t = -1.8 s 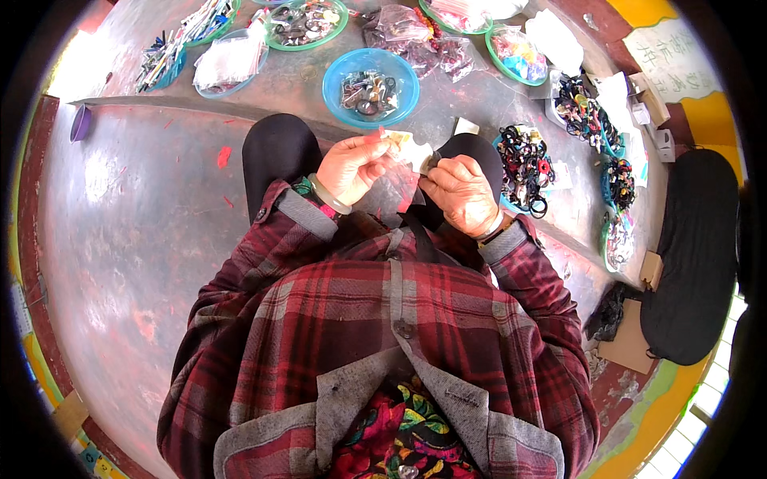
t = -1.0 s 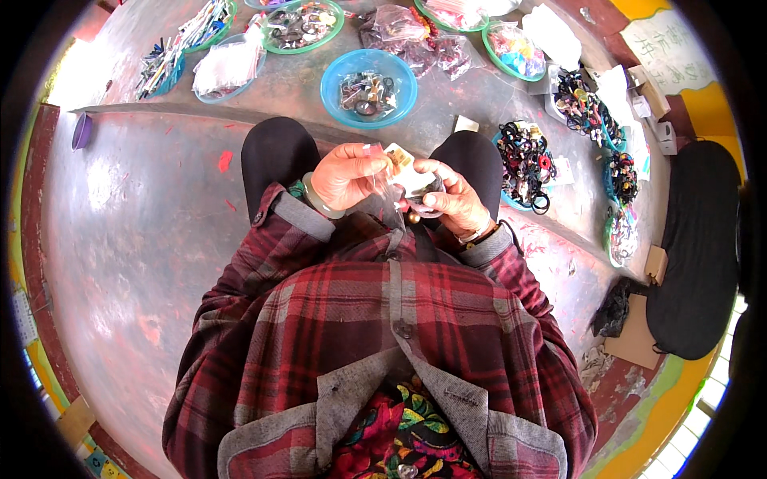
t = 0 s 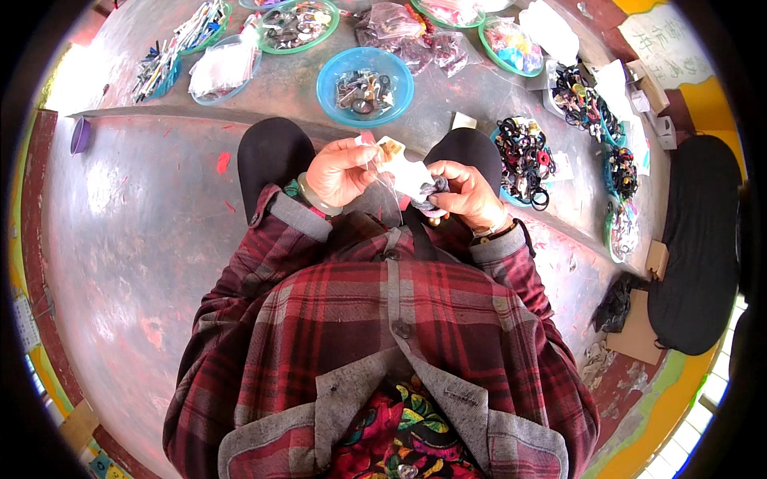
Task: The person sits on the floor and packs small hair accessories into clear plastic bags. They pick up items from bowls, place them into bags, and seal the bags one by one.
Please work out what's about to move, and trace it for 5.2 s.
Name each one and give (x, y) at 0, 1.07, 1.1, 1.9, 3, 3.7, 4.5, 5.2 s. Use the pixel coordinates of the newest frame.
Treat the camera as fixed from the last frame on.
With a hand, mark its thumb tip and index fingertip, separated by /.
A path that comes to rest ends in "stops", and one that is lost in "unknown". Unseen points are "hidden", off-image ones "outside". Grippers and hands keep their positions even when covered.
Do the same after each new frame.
clear plastic bag with printed header: (400, 171) (386, 156) (385, 159) (375, 170) (375, 163) (370, 163) (375, 159) (376, 170)
gray hair tie with gold bead: (431, 195) (483, 187) (484, 180) (452, 243) (550, 156) (555, 176) stops
left hand: (361, 148)/(373, 147) (360, 144)/(370, 143) (364, 147)/(373, 147) (376, 170)/(383, 170) (382, 166)/(386, 167) (380, 167)/(384, 166) (364, 145)/(369, 145) (364, 151)/(367, 151)
right hand: (430, 198)/(419, 176) (495, 155)/(476, 167) (498, 153)/(476, 163) (449, 254)/(443, 239) (550, 155)/(550, 147) (555, 152)/(552, 146) (475, 229)/(477, 225) (471, 217)/(472, 211)

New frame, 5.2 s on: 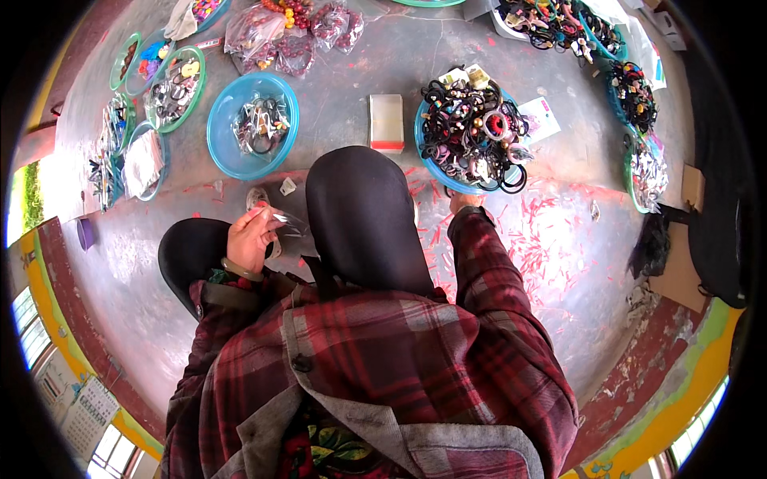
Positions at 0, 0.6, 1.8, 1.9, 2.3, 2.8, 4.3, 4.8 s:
clear plastic bag with printed header: (284, 223) (282, 207) (271, 233) (272, 235) (265, 233) (266, 216) (288, 235) (287, 250)
gray hair tie with gold bead: (518, 153) (518, 153) hidden hidden hidden (502, 124) (278, 241) (271, 262)
black hair tie with ornament: (449, 192) (453, 232) hidden hidden hidden hidden hidden hidden
left hand: (262, 211)/(268, 207) (260, 203)/(268, 194) (246, 231)/(256, 223) (251, 227)/(262, 223) (248, 226)/(262, 223) (262, 221)/(275, 213) (278, 231)/(294, 218) (284, 252)/(298, 234)
right hand: (456, 191)/(456, 181) (475, 221)/(474, 211) (286, 240)/(288, 239) (280, 243)/(282, 244) (324, 216)/(316, 211) (511, 134)/(504, 119) (292, 224)/(284, 215) (280, 242)/(274, 238)

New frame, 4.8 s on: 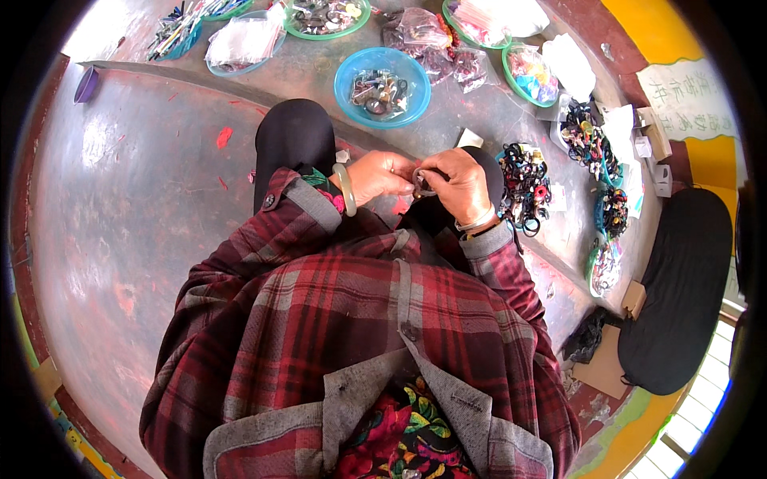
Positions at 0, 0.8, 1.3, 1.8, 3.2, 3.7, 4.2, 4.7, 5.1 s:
clear plastic bag with printed header: (410, 187) (410, 173) (403, 174) (401, 160) (399, 172) (397, 175) (399, 163) (422, 145) (422, 146)
gray hair tie with gold bead: (424, 182) (417, 175) (407, 174) (401, 163) (398, 178) (395, 182) (398, 169) (421, 154) (422, 151)
left hand: (412, 186)/(426, 181) (406, 159)/(415, 158) (405, 155)/(415, 159) (391, 137)/(404, 141) (398, 144)/(410, 148) (398, 145)/(408, 149) (383, 130)/(401, 136) (402, 155)/(406, 150) (399, 156)/(400, 158)
right hand: (429, 174)/(428, 169) (429, 173)/(430, 163) (422, 171)/(421, 167) (429, 172)/(429, 152) (414, 174)/(411, 164) (409, 178)/(403, 166) (412, 163)/(411, 156) (440, 147)/(436, 147) (446, 145)/(443, 145)

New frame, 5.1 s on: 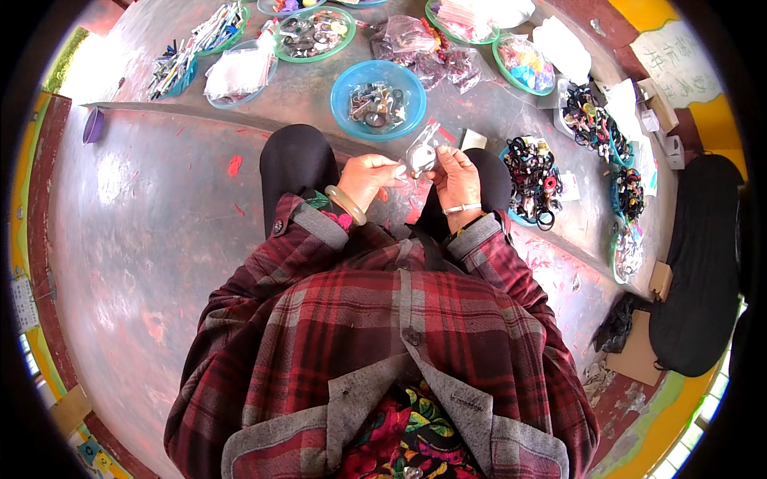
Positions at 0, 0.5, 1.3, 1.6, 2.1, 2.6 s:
clear plastic bag with printed header: (419, 153) (412, 158) (405, 164) (406, 160) (409, 171) (406, 173)
gray hair tie with gold bead: (421, 158) (412, 168) (403, 175) (399, 172) hidden hidden
left hand: (398, 166)/(401, 168) (389, 154)/(393, 151) (396, 144)/(406, 142) (400, 152)/(407, 149) (408, 166)/(408, 162) (402, 175)/(407, 170)
right hand: (443, 149)/(440, 150) (431, 154)/(427, 157) (425, 157)/(418, 165) (424, 158)/(425, 150) (417, 167)/(416, 161) (412, 173)/(414, 170)

